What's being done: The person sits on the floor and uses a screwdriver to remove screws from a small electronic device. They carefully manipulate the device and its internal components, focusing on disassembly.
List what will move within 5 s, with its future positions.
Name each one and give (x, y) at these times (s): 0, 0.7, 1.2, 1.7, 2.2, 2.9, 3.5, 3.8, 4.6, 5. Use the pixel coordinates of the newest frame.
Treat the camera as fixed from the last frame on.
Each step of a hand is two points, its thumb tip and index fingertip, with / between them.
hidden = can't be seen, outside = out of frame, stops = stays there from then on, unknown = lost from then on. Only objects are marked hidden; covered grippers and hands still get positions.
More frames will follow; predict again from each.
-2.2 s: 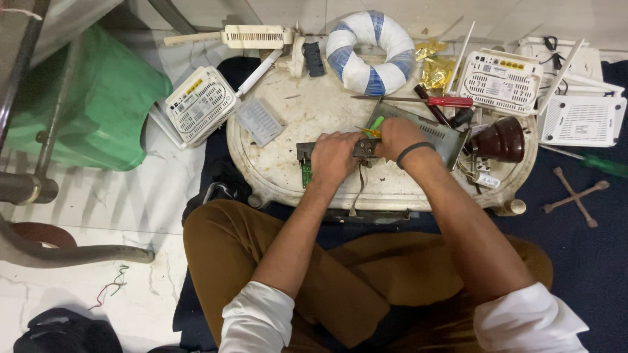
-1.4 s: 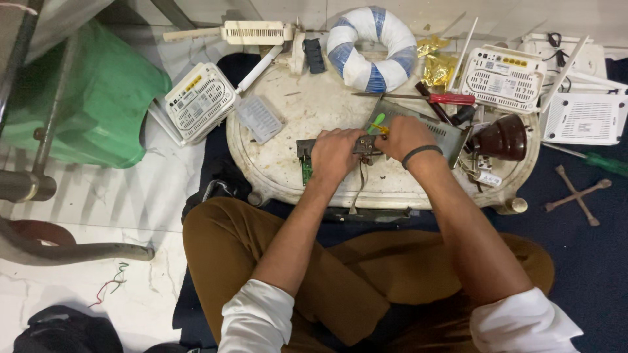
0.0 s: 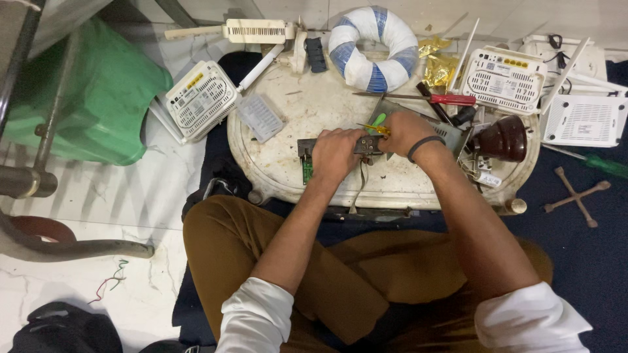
yellow-handled screwdriver: (381, 129) (388, 128) (381, 130) (374, 129) (404, 134) (410, 137) (403, 151) (395, 154) (389, 162) (383, 164)
left hand: (361, 154)/(365, 137) (358, 153)/(365, 136) (358, 152)/(364, 135) (358, 152)/(364, 136) (380, 151)/(373, 127) (381, 151)/(381, 143) (369, 155)/(379, 142) (368, 148)/(375, 138) (368, 144)/(372, 141) (369, 141)/(373, 139)
right hand: (383, 147)/(391, 139) (379, 136)/(392, 135) (378, 140)/(390, 138) (377, 144)/(381, 136) (394, 134)/(393, 126) (404, 141)/(391, 140) (390, 152)/(388, 144) (386, 157)/(381, 146) (377, 168)/(380, 145) (374, 172)/(381, 142)

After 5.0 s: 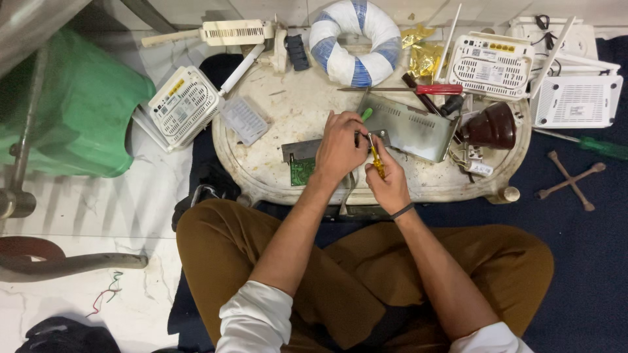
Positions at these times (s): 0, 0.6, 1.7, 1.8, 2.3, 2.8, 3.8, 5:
yellow-handled screwdriver: (377, 159) (378, 157) (381, 138) (378, 138) (379, 141) (378, 139) (387, 142) (387, 141)
right hand: (368, 168)/(373, 137) (370, 166)/(373, 134) (370, 142)/(380, 131) (371, 143)/(378, 134) (377, 145)/(377, 136) (371, 145)/(379, 137) (379, 145)/(378, 137) (371, 148)/(382, 138)

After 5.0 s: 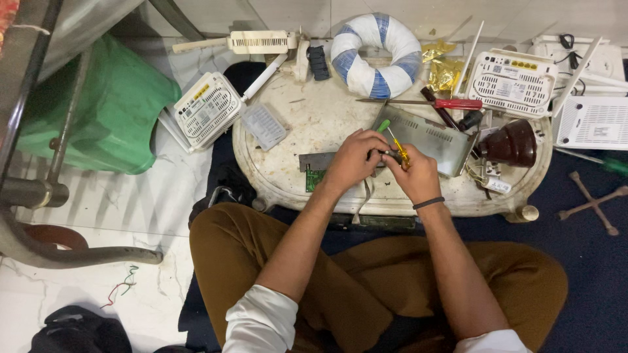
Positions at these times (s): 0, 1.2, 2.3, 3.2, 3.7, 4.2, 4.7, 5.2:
left hand: (378, 153)/(387, 149) (374, 152)/(383, 146) (375, 153)/(385, 148) (375, 152)/(380, 150) (374, 153)/(383, 149) (374, 151)/(380, 150) (362, 151)/(379, 144) (370, 156)/(385, 150)

